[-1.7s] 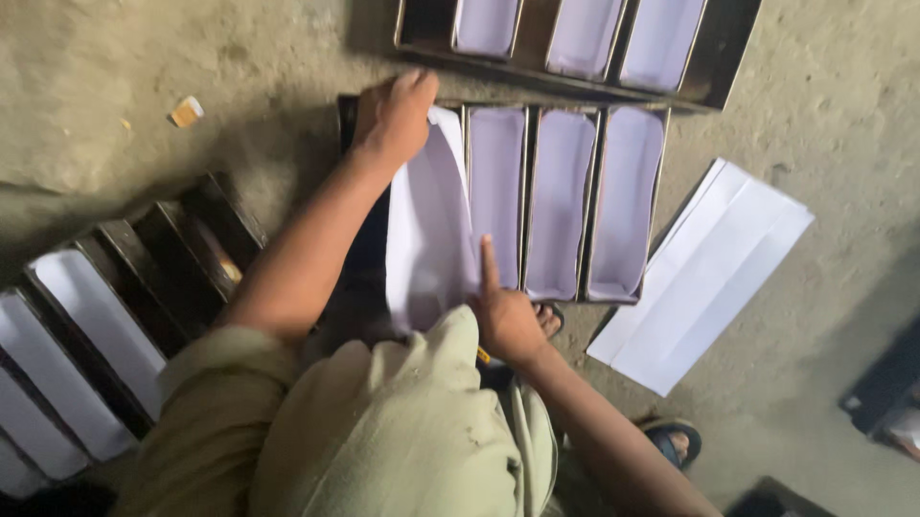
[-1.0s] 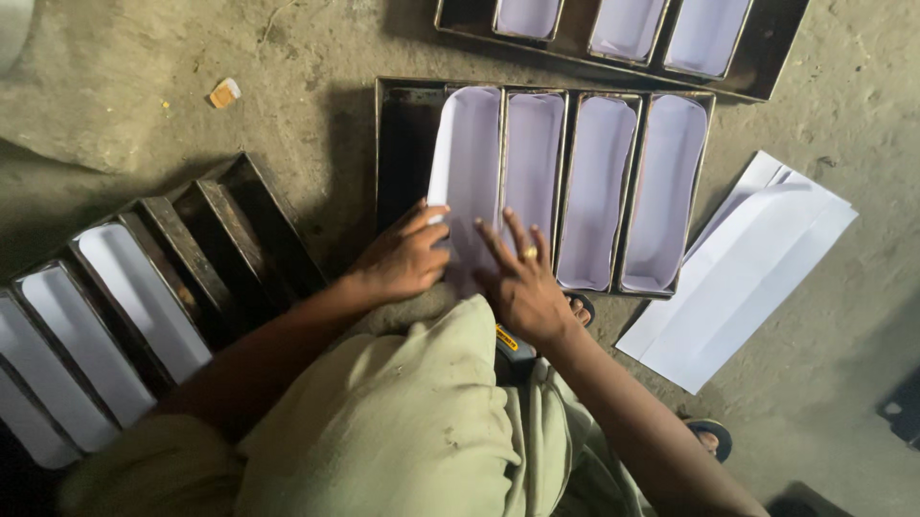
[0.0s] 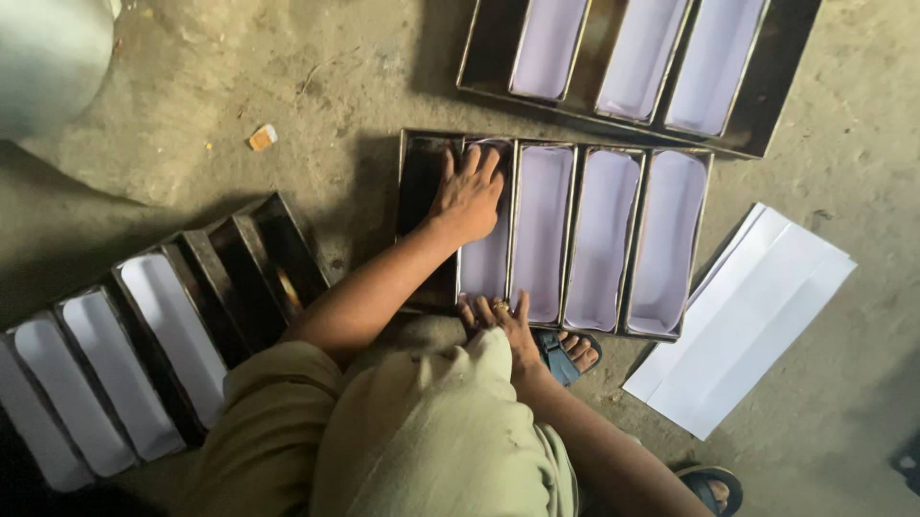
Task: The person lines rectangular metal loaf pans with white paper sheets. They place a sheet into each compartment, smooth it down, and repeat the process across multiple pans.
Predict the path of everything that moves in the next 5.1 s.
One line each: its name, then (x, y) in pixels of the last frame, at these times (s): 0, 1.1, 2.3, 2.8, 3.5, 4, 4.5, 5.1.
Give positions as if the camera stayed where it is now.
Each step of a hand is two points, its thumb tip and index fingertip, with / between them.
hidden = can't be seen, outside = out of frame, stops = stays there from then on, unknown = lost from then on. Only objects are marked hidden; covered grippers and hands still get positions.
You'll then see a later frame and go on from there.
white paper liner sheet: (486, 237) (485, 213) hidden hidden hidden hidden hidden hidden
dark metal baking tray: (635, 60) (652, 43) (534, 318) (548, 267) (492, 223) stops
paper-lined loaf pan: (551, 43) (599, 40) (505, 244) (518, 210) (540, 263) stops
paper-lined loaf pan: (641, 55) (707, 50) (589, 298) (603, 254) (637, 255) stops
paper-lined loaf pan: (714, 63) (774, 56) (664, 308) (674, 268) (707, 277) stops
stained metal baking tray: hidden hidden hidden hidden outside outside (556, 42) (695, 234)
metal loaf pan: hidden hidden hidden hidden hidden hidden (496, 54) (649, 212)
metal loaf pan: hidden hidden hidden hidden hidden hidden (589, 12) (708, 230)
metal loaf pan: hidden hidden hidden hidden hidden hidden outside (777, 256)
metal loaf pan: hidden hidden hidden hidden hidden hidden outside (848, 284)
white paper liner sheet: (740, 319) (740, 319) (704, 341) (749, 298) (802, 295) (780, 282) (776, 290) (745, 418)
left hand: (488, 199)/(492, 179) (480, 103)/(486, 66) (393, 297)/(390, 296) (407, 278)/(390, 286) outside outside (410, 183)/(401, 167) (531, 208)/(521, 196)
right hand: (461, 346)/(463, 297) (582, 333)/(582, 314) (674, 379)/(717, 381) (739, 344)/(783, 337) (727, 338)/(759, 327) (729, 316)/(735, 313) (739, 321)/(745, 320) (762, 378)/(766, 378)

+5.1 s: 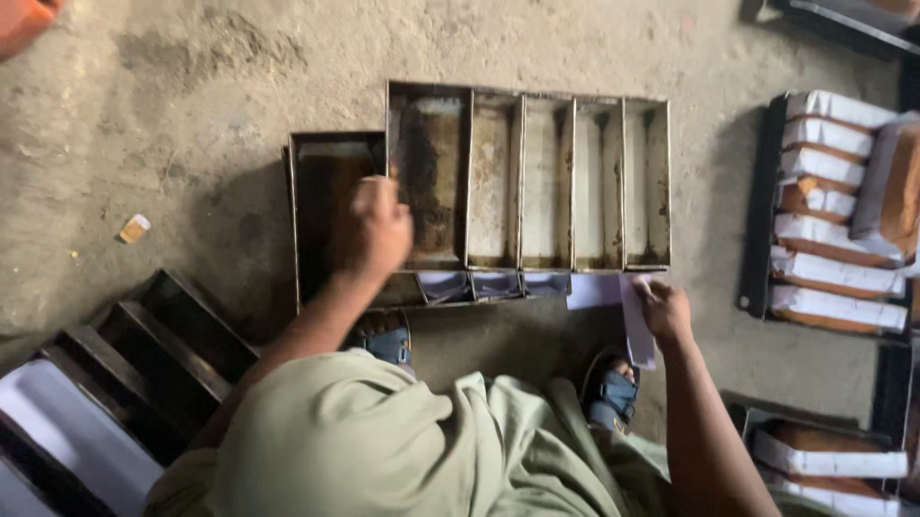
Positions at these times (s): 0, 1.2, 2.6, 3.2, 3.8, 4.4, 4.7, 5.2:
stained metal baking tray: (526, 178) (552, 189) stops
metal loaf pan: (494, 180) (484, 197) stops
white paper liner sheet: (638, 316) (487, 234) (500, 230) (488, 206) (489, 204) (486, 197) (482, 199) (489, 204)
left hand: (404, 208)/(393, 201) (479, 171)/(483, 168) (474, 93)/(470, 109) (466, 279)/(495, 262) (484, 282)/(472, 282) (482, 282)/(469, 283) (485, 307)/(456, 296) (493, 143)/(499, 119)
right hand: (637, 281)/(641, 282) (499, 250)/(528, 223) (523, 297)/(557, 220) (580, 281)/(523, 247) (505, 298)/(498, 291) (496, 315)/(495, 294) (491, 330)/(497, 291) (483, 328)/(471, 280)

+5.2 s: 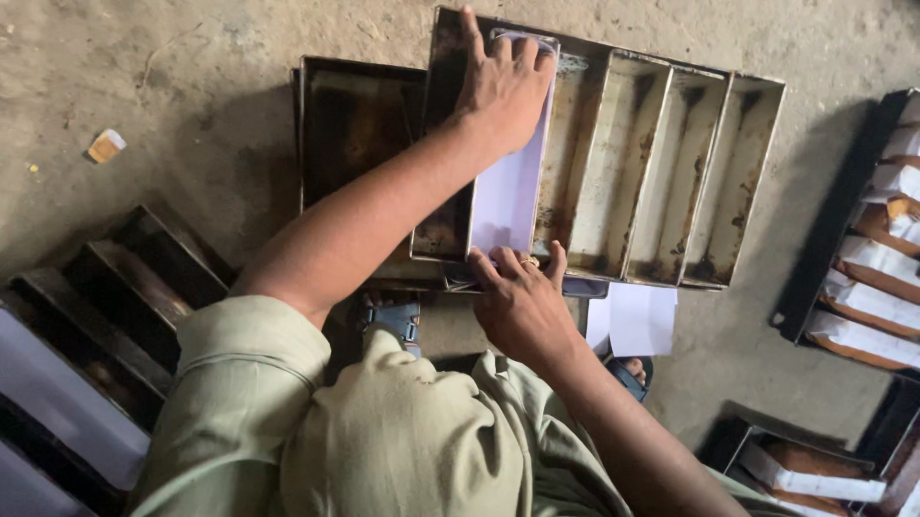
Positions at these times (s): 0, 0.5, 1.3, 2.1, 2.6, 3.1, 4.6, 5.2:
stained metal baking tray: (592, 158) (592, 158) (476, 174) (566, 166) (473, 181) (468, 201) (491, 180) (491, 180)
metal loaf pan: (512, 151) (512, 151) (412, 176) (340, 194) hidden hidden hidden hidden
metal loaf pan: (618, 165) (618, 165) (505, 170) (606, 171) (488, 183) (440, 187) (463, 161) (463, 161)
metal loaf pan: (676, 177) (676, 177) (565, 173) (659, 180) (548, 189) (514, 190) (547, 169) (547, 169)
metal loaf pan: (735, 181) (735, 181) (603, 182) (698, 184) (613, 194) (585, 196) (594, 183) (594, 183)
white paper liner sheet: (510, 165) (500, 153) (414, 176) (340, 194) hidden hidden hidden hidden
white paper liner sheet: (640, 319) (640, 319) (640, 319) (640, 319) (640, 319) (640, 319) (665, 261) (609, 226)
left hand: (524, 89)/(536, 60) (438, 131)/(431, 85) (387, 213)/(349, 199) (319, 216)/(293, 203) (298, 248)/(285, 205) (289, 258)/(297, 256) (530, 211)/(539, 179) (595, 190)/(581, 193)
right hand: (483, 306)/(477, 252) (634, 257)/(674, 192) (641, 215)/(631, 226) (693, 223)/(686, 226) (645, 234)/(626, 226) (615, 230)/(579, 228) (650, 260)/(652, 266) (670, 203)/(663, 180)

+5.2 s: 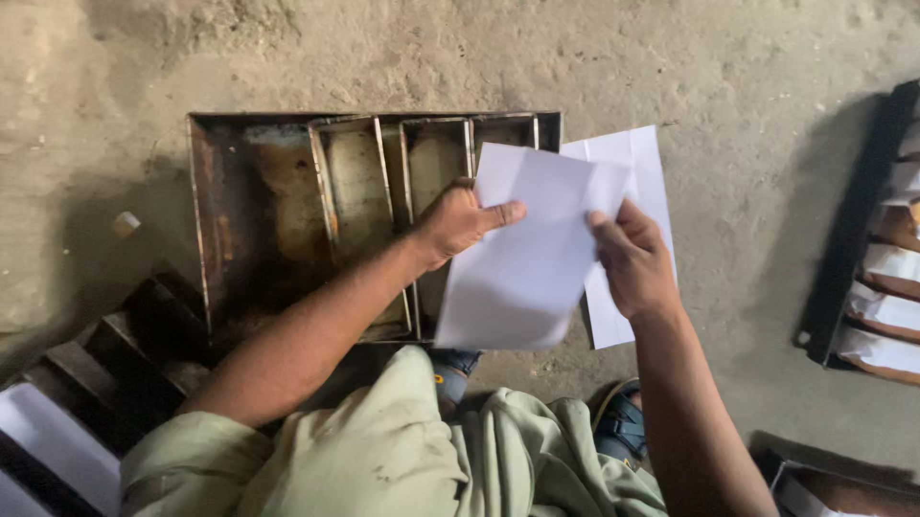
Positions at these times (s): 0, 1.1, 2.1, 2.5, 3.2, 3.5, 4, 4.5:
white paper liner sheet: (525, 247) (512, 310) (518, 232) (492, 218) (533, 225) (424, 160) stops
white paper liner sheet: (630, 187) (630, 187) (630, 187) (630, 187) (630, 187) (633, 301) (730, 215) (490, 302)
left hand: (519, 208)/(511, 211) (561, 246)/(556, 243) (507, 157)/(529, 140) (498, 295)/(481, 297) (512, 166)/(504, 153) (495, 250)/(498, 227) (550, 289)/(555, 208) (445, 232)/(453, 206)
right hand: (594, 214)/(588, 189) (594, 250)/(588, 217) (591, 344)/(570, 282) (513, 339)/(515, 319) (509, 334)/(499, 293) (622, 277)/(661, 240) (732, 262)/(734, 263) (547, 320)/(535, 300)

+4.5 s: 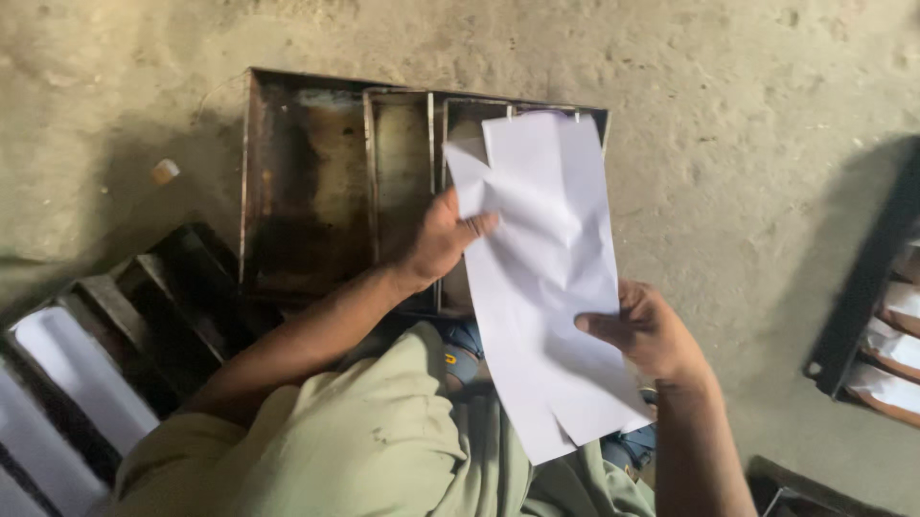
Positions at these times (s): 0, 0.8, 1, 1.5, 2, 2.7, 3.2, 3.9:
white paper liner sheet: (543, 284) (516, 288) (507, 295) (495, 299) (483, 242) (463, 207) (464, 187) (464, 174)
left hand: (495, 216)/(504, 192) (516, 197)/(513, 183) (509, 216)/(503, 216) (507, 208)/(502, 209) (462, 89)/(465, 100) (438, 296)/(440, 293) (462, 281)/(440, 274) (451, 168)/(445, 150)
right hand: (581, 317)/(570, 296) (557, 223)/(550, 196) (554, 233)/(550, 192) (551, 230)/(551, 202) (518, 324)/(549, 254) (515, 312)/(486, 300) (463, 330)/(473, 289) (491, 321)/(487, 272)

